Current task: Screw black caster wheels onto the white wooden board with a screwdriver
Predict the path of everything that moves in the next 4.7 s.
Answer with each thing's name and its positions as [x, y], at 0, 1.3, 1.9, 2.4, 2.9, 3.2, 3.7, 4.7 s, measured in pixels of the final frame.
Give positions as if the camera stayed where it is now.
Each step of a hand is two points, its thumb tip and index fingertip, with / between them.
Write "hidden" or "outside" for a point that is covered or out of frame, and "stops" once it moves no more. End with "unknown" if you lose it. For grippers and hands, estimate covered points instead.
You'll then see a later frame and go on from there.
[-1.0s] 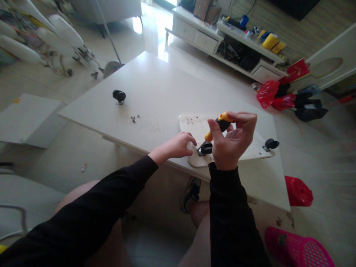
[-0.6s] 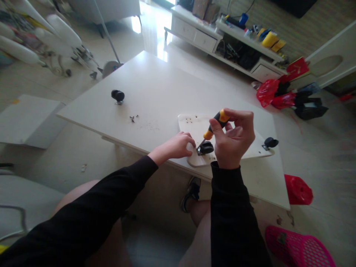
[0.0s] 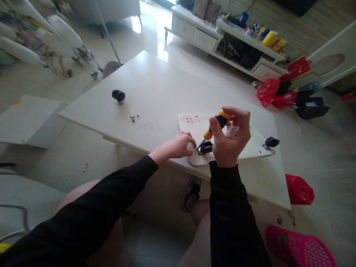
yellow and black screwdriver: [214, 128] [211, 129] [212, 128] [213, 127] [215, 125] [223, 122] [239, 121] [240, 123]
white wooden board: [221, 138] [221, 138] [221, 138] [221, 138] [216, 138] [220, 138] [219, 134] [217, 126]
left hand: [190, 152]/[197, 149] [191, 151]/[197, 149] [190, 151]/[197, 149] [190, 152]/[196, 146] [198, 164]/[193, 164] [201, 165]/[195, 163] unknown
right hand: [213, 120]/[222, 109] [216, 122]/[224, 109] [220, 122]/[226, 110] [216, 123]/[229, 108] [216, 123]/[229, 108] [228, 117]/[245, 104] [249, 120]/[272, 116] [253, 120]/[272, 120]

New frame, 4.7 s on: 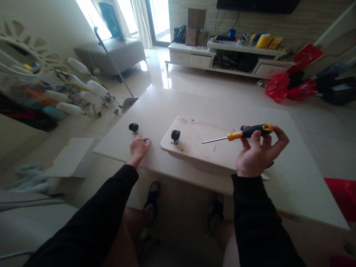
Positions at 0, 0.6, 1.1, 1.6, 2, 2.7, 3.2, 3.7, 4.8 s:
yellow and black screwdriver: [240, 135] [233, 134] [221, 135] [214, 138] [218, 135] [234, 138] [233, 138] [226, 137] [218, 132]
white wooden board: [216, 145] [216, 145] [216, 145] [216, 145] [216, 145] [222, 148] [231, 154] [243, 160] [243, 160]
black caster wheel: [175, 136] [175, 136] [175, 136] [175, 136] [175, 136] [175, 136] [175, 136] [191, 147] [192, 148]
small dark screw: hidden [159, 136] [181, 149] [180, 151] [180, 143] [194, 144] [203, 151] stops
left hand: [150, 141]/[149, 141] [159, 135]/[159, 135] [181, 150]/[180, 140] [180, 151]/[183, 142] [177, 150]/[173, 134] [181, 147]/[177, 141] [190, 155]/[182, 139] [189, 154]/[189, 146] [186, 153]/[186, 146]
right hand: [253, 132]/[273, 128] [247, 130]/[265, 129] [234, 129]/[248, 128] [221, 133]/[241, 131] [230, 131]/[245, 131] [250, 132]/[265, 134] [239, 133]/[258, 129] [232, 131]/[247, 127] [218, 127]/[227, 115]

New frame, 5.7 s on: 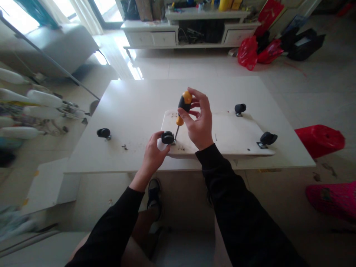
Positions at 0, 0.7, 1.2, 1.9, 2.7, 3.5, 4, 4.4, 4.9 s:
yellow and black screwdriver: [182, 113] [177, 111] [179, 112] [181, 109] [174, 107] [199, 105] [223, 175] [218, 172] [210, 137]
white wooden board: [218, 133] [218, 133] [218, 133] [218, 133] [218, 133] [221, 135] [218, 140] [210, 140] [174, 129]
black caster wheel: [168, 138] [169, 138] [168, 138] [169, 139] [170, 139] [218, 142] stops
left hand: [169, 145]/[165, 134] [168, 145]/[165, 135] [168, 145]/[165, 134] [168, 145]/[165, 135] [168, 146]/[165, 135] [164, 142]/[163, 143] [165, 140]/[165, 141] [161, 144]/[162, 143] [168, 158]/[168, 157]
right hand: [181, 109]/[186, 89] [178, 106]/[176, 90] [178, 106]/[178, 92] [179, 105]/[179, 88] [172, 108]/[170, 89] [203, 97]/[217, 78] [212, 152]/[215, 154] [209, 152]/[212, 157] [201, 130]/[209, 123]

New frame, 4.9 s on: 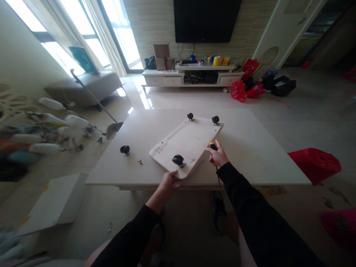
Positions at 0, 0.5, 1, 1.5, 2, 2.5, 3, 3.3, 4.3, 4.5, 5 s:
yellow and black screwdriver: [214, 154] [231, 150] [232, 150] [197, 155] [193, 153] [203, 141] [197, 142] [195, 143] [189, 146] [190, 145] [198, 141]
white wooden board: [187, 145] [196, 145] [203, 141] stops
black caster wheel: [125, 150] [125, 150] [125, 150] [125, 150] [125, 150] [125, 150] [125, 150] [125, 150] [125, 150] [125, 150] [142, 152]
small dark screw: hidden hidden hidden hidden hidden [167, 165] [176, 163] [175, 163] [174, 165] [174, 164] [177, 157]
left hand: [178, 172]/[178, 171] [208, 173]/[208, 174] [221, 176]/[221, 182] [141, 164]/[140, 166] [145, 165]/[145, 165] [166, 165]/[167, 157] [175, 166]/[175, 154] stops
right hand: [206, 148]/[212, 143] [220, 148]/[226, 143] [226, 151]/[233, 145] [194, 148]/[199, 144] [190, 145]/[194, 142] [212, 131]/[213, 134] [204, 132]/[209, 134] [201, 133]/[206, 134] [188, 139]/[199, 136] [190, 138]/[200, 136] [201, 132]/[211, 133]

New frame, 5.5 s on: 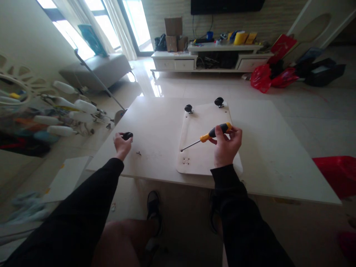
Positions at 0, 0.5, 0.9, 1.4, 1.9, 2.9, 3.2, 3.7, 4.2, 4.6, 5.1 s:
yellow and black screwdriver: [209, 136] [216, 139] [217, 140] [212, 140] [207, 142] [198, 144] [193, 147] [188, 149] [185, 151] [183, 151] [187, 151]
black caster wheel: [157, 149] [178, 154] [185, 157] stops
small dark screw: [181, 151] [190, 155] [196, 157] [194, 158] [193, 161] hidden hidden hidden hidden hidden hidden
right hand: [216, 125]/[227, 128] [221, 128]/[232, 130] [219, 129]/[231, 129] [211, 130]/[223, 129] [204, 133]/[216, 130] [191, 142]/[203, 133] [187, 148]/[195, 137] [189, 149]/[183, 139] [186, 149]/[182, 143] [185, 149]/[181, 144] [184, 149]/[187, 145]

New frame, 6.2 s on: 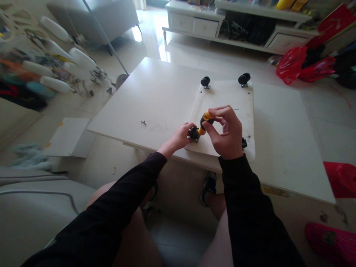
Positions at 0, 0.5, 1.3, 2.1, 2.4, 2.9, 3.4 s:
yellow and black screwdriver: [205, 123] [206, 124] [203, 122] [235, 113] stops
left hand: [193, 140]/[197, 130] [193, 140]/[197, 130] [193, 139]/[197, 131] [166, 129]/[169, 125] [146, 124]/[148, 123] [150, 128]/[151, 126] [153, 129]/[151, 130]
right hand: [204, 125]/[207, 115] [202, 126]/[205, 115] [201, 128]/[200, 113] [246, 109]/[269, 97] [243, 107]/[265, 96] stops

